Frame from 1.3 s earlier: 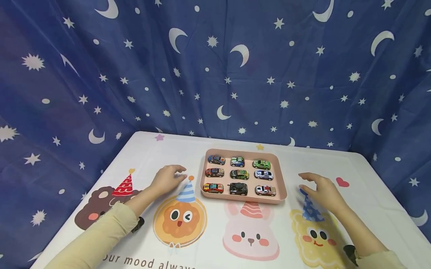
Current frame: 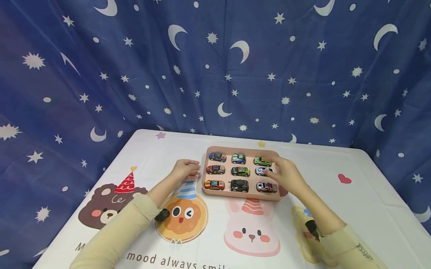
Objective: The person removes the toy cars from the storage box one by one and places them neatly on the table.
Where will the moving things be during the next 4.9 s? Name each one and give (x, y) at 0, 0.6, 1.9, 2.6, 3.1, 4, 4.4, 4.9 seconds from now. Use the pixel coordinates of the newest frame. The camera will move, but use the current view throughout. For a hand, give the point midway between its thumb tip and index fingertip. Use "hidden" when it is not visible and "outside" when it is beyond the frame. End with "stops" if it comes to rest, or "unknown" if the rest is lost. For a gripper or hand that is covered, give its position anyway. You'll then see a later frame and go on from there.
blue toy car: (217, 157) (217, 157) (217, 157) (217, 157) (215, 157) (220, 154) (223, 154) (231, 155)
right hand: (263, 165) (243, 159) (221, 154) (219, 158) (217, 159) (222, 157) (225, 156) (232, 156)

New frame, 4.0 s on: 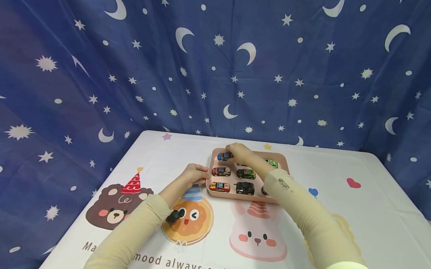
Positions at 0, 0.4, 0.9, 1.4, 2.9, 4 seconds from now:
blue toy car: (226, 156) (229, 156) (237, 157) (249, 157) (302, 163) (300, 170)
right hand: (228, 158) (230, 158) (238, 158) (249, 157) (300, 165) (299, 171)

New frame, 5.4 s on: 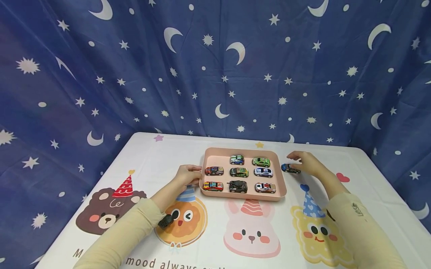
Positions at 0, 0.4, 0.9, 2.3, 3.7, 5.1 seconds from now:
right hand: (287, 161) (281, 160) (272, 158) (222, 163) (215, 171) (220, 165)

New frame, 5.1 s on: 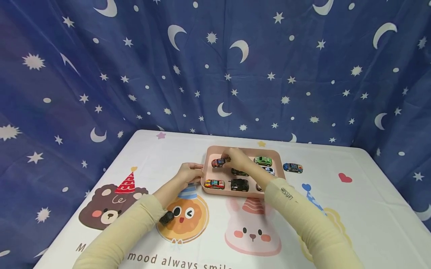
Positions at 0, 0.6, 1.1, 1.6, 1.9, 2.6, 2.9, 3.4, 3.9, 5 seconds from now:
dark red toy car: (220, 162) (229, 158) (242, 158) (257, 160) (267, 162) (290, 174) (296, 177) stops
right hand: (222, 163) (228, 159) (242, 159) (259, 160) (269, 163) (291, 174) (298, 177) (299, 180) (297, 179) (296, 180)

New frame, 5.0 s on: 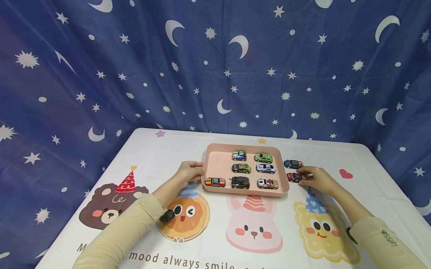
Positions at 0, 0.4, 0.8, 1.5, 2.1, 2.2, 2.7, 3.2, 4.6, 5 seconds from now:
right hand: (297, 178) (296, 174) (294, 168) (281, 164) (263, 164) (259, 165) (237, 170) (224, 173) (212, 182) (213, 182)

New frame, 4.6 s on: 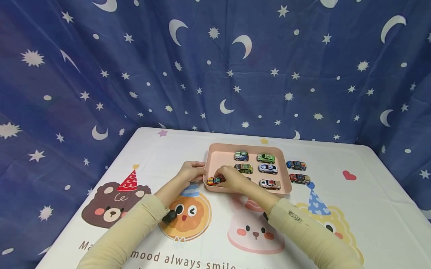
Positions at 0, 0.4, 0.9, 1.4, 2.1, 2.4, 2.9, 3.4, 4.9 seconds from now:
orange and yellow toy car: (216, 181) (217, 180) (217, 177) (220, 176) (230, 177) (235, 178) (253, 182) (270, 185) (307, 192)
right hand: (214, 182) (215, 182) (216, 179) (218, 178) (228, 178) (232, 181) (250, 183) (268, 187) (303, 194)

